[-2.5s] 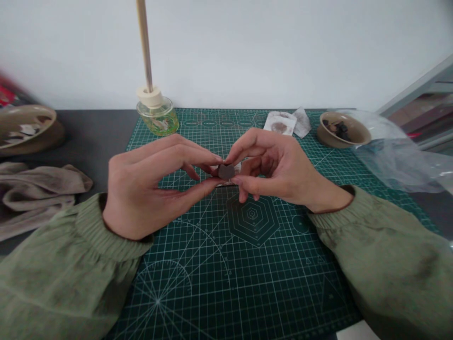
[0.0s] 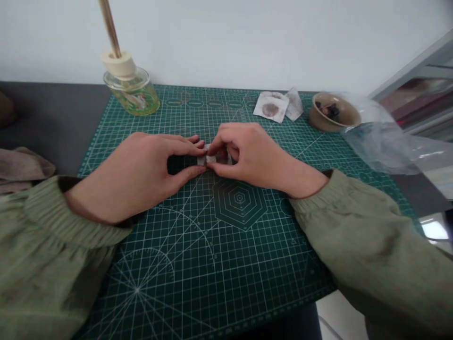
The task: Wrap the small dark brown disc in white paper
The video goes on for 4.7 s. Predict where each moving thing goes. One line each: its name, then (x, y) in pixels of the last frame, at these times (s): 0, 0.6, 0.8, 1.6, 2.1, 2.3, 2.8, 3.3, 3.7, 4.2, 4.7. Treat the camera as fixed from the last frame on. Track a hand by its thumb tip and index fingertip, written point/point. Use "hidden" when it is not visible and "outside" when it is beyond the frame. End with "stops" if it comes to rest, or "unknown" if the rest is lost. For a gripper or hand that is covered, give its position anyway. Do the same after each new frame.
small dark brown disc: (211, 160) (210, 163) (218, 152) (212, 147) (211, 151) (211, 150) (212, 151) (213, 157) (214, 157) (211, 151) (211, 151)
left hand: (208, 169)/(212, 156) (210, 171)/(213, 156) (210, 173)/(212, 157) (207, 157)/(212, 142) (205, 153)/(208, 148) (205, 153)/(209, 149) (203, 156)/(211, 146) (207, 158)/(215, 158) (207, 160)/(217, 157) (201, 157)/(208, 146) (201, 161)/(221, 149)
right hand: (216, 162)/(216, 161) (216, 164)/(216, 162) (219, 160)/(220, 158) (210, 173)/(213, 143) (208, 181)/(213, 144) (208, 181)/(213, 143) (212, 178)/(211, 143) (218, 147)/(214, 142) (219, 152)/(212, 141) (214, 149)/(215, 141) (200, 164)/(217, 146)

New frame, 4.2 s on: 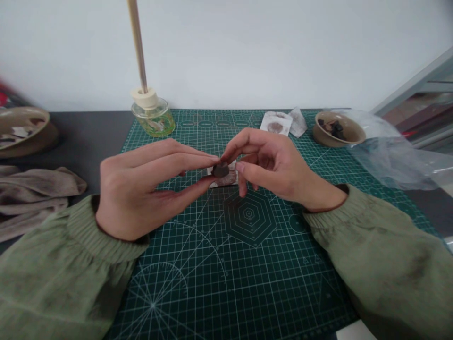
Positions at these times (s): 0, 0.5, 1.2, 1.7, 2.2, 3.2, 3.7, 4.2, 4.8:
left hand: (212, 176)/(218, 166) (212, 180)/(230, 170) (214, 176)/(230, 167) (212, 177)/(228, 168) (213, 177)/(230, 166) (214, 186)/(222, 171) (216, 185)/(222, 175) (217, 186)/(224, 173) (218, 184)/(223, 171)
right hand: (224, 170)/(225, 162) (212, 185)/(226, 166) (221, 192)/(226, 166) (218, 198)/(224, 163) (218, 197)/(225, 164) (229, 176)/(223, 169) (225, 178)/(225, 173) stops

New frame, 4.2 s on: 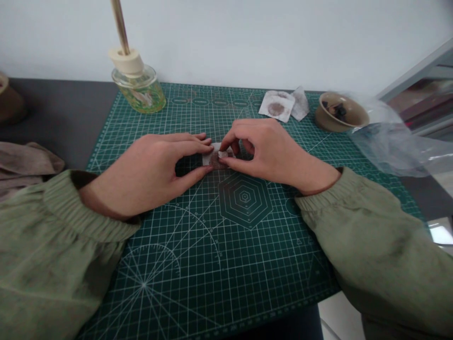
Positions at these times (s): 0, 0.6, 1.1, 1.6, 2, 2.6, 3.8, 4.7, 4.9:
small dark brown disc: (222, 155) (225, 157) (219, 159) (217, 154) (223, 160) (221, 152) (215, 146) stops
left hand: (212, 168)/(220, 155) (213, 166)/(218, 153) (214, 166)/(219, 151) (215, 167)/(216, 154) (215, 167)/(216, 152) (213, 168)/(216, 154) (211, 151)/(208, 144) (207, 159)/(221, 145) (208, 159)/(225, 145)
right hand: (221, 159)/(221, 155) (220, 161)/(221, 158) (221, 160)/(220, 158) (220, 159)/(220, 157) (218, 161)/(217, 160) (218, 159)/(220, 157) (211, 174)/(218, 139) (215, 178)/(220, 142) (214, 181)/(222, 140)

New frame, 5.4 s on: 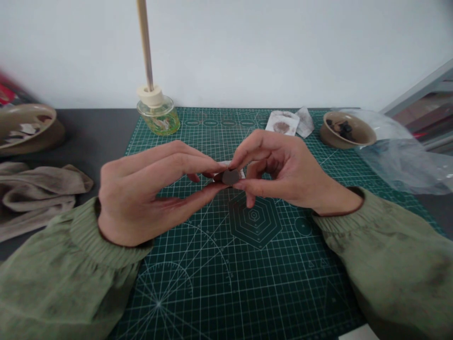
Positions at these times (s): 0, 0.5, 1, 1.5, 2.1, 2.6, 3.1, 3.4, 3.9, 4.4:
left hand: (222, 185)/(238, 176) (221, 184)/(235, 176) (222, 186)/(241, 175) (222, 186)/(240, 175) (222, 179)/(237, 176) (224, 173)/(227, 166) (221, 187)/(229, 177) (223, 186)/(230, 175) stops
right hand: (228, 205)/(233, 170) (229, 205)/(233, 170) (229, 207)/(233, 171) (230, 208)/(234, 170) (229, 200)/(227, 170) (228, 192)/(227, 165) (233, 177)/(231, 171) stops

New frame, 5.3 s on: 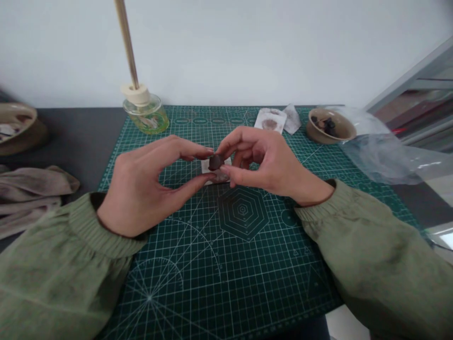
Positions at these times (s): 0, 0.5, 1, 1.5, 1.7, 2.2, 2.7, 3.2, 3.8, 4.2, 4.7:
small dark brown disc: (216, 162) (215, 169) (216, 171) (217, 170) (217, 170) (217, 171) (216, 171) (215, 171) (219, 155) (221, 170) (220, 171)
left hand: (212, 172)/(215, 159) (212, 172)/(218, 168) (213, 172)/(219, 166) (209, 171)/(212, 165) (208, 173)/(210, 163) (211, 173)/(210, 167) (211, 175)/(212, 171) (211, 175)/(214, 172) (213, 174)/(209, 160) (208, 183)/(216, 175) (211, 184)/(216, 174)
right hand: (208, 187)/(216, 159) (211, 201)/(218, 163) (212, 196)/(215, 163) (220, 194)/(217, 164) (217, 195)/(216, 161) (215, 195)/(218, 165) (212, 194)/(215, 165) (215, 200)/(221, 165) (215, 173)/(219, 156) (221, 177)/(220, 170) (220, 175)/(218, 172)

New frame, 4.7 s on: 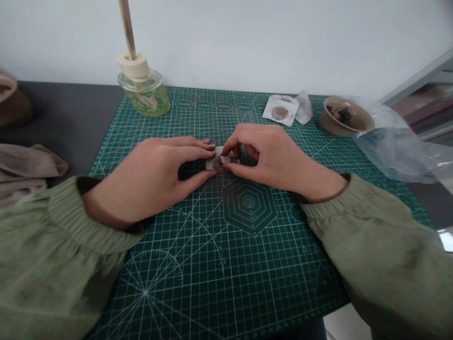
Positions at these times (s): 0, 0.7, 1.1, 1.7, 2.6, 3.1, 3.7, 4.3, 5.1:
small dark brown disc: (225, 160) (224, 160) (220, 159) (221, 158) (221, 156) (223, 147) (226, 154) stops
left hand: (215, 172)/(220, 163) (216, 172)/(221, 162) (218, 171)/(221, 160) (219, 171)/(221, 158) (223, 172)/(220, 161) (223, 153)/(220, 148) (220, 161)/(226, 148) (215, 167)/(229, 147) (221, 161)/(223, 150)
right hand: (225, 164)/(223, 160) (225, 164)/(223, 160) (221, 164)/(223, 161) (223, 163)/(223, 158) (223, 161)/(223, 158) (221, 185)/(225, 140) (227, 192)/(228, 143) (229, 195)/(230, 144) (231, 196)/(231, 143)

